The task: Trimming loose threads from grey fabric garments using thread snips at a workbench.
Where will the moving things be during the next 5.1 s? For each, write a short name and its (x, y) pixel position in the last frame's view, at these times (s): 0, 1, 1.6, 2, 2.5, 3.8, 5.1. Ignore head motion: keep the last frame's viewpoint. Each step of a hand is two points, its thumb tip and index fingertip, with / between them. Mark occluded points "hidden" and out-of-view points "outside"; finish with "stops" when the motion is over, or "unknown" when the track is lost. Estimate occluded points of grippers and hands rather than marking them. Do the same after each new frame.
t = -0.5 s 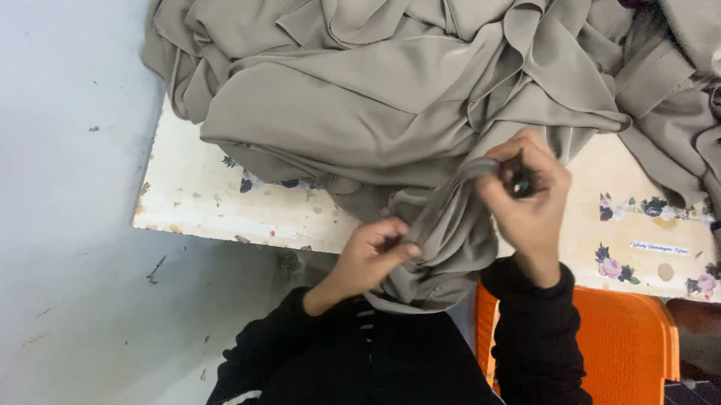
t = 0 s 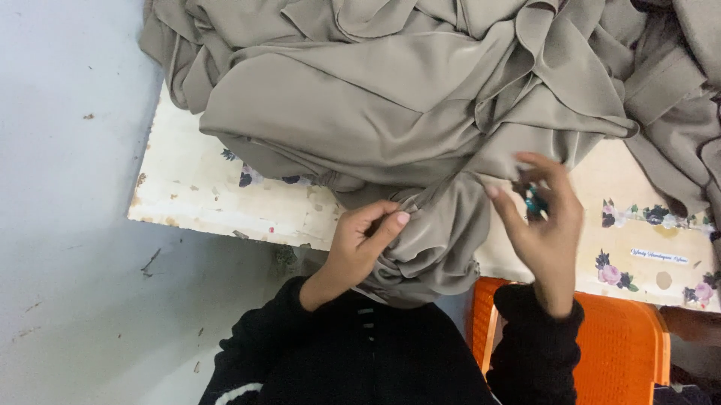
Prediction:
grey fabric garment: (434, 242) (435, 242) (429, 250) (434, 243) (445, 256) (434, 265) (421, 266)
teal and black thread snips: (532, 200) (501, 233) (483, 217) (496, 208) (495, 225) (487, 266) (460, 258)
left hand: (403, 214)/(410, 224) (417, 238)/(422, 243) (398, 241)/(405, 232) (413, 249)/(414, 240) (447, 259)/(442, 225) (433, 252)/(440, 256) (410, 238)/(431, 246)
right hand: (486, 191)/(519, 162) (470, 233)/(468, 189) (453, 221)/(451, 206) (458, 207)/(460, 199) (458, 225)/(463, 224) (460, 239)/(456, 239) (453, 262)/(466, 244)

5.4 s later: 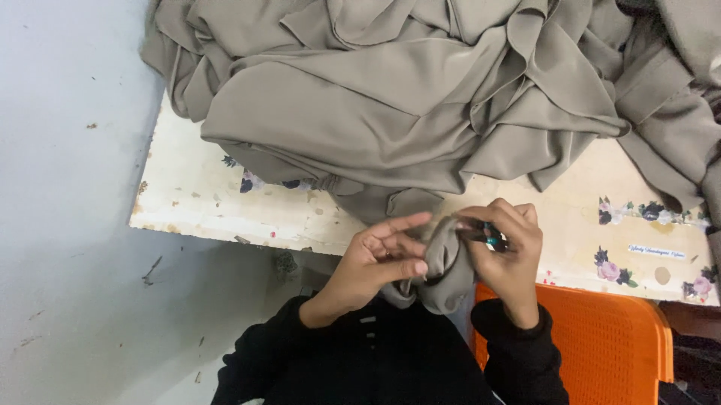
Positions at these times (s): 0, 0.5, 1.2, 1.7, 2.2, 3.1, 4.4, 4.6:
grey fabric garment: (434, 264) (439, 266) (442, 267) (429, 269) (433, 257) (422, 265) (418, 275) (417, 275)
teal and black thread snips: (487, 236) (458, 256) (457, 252) (489, 242) (487, 238) (441, 325) (462, 269) (451, 271)
left hand: (428, 274)/(427, 218) (429, 249)/(422, 195) (430, 250)/(405, 186) (410, 251)/(403, 202) (419, 246)/(410, 241) (412, 221)/(411, 233) (391, 277)/(396, 283) (395, 268)/(396, 273)
right hand: (453, 222)/(454, 219) (459, 254)/(470, 247) (456, 254)/(468, 244) (445, 250)/(446, 240) (449, 229)/(474, 238) (458, 273)/(459, 292) (436, 274)/(450, 268) (430, 270)/(445, 276)

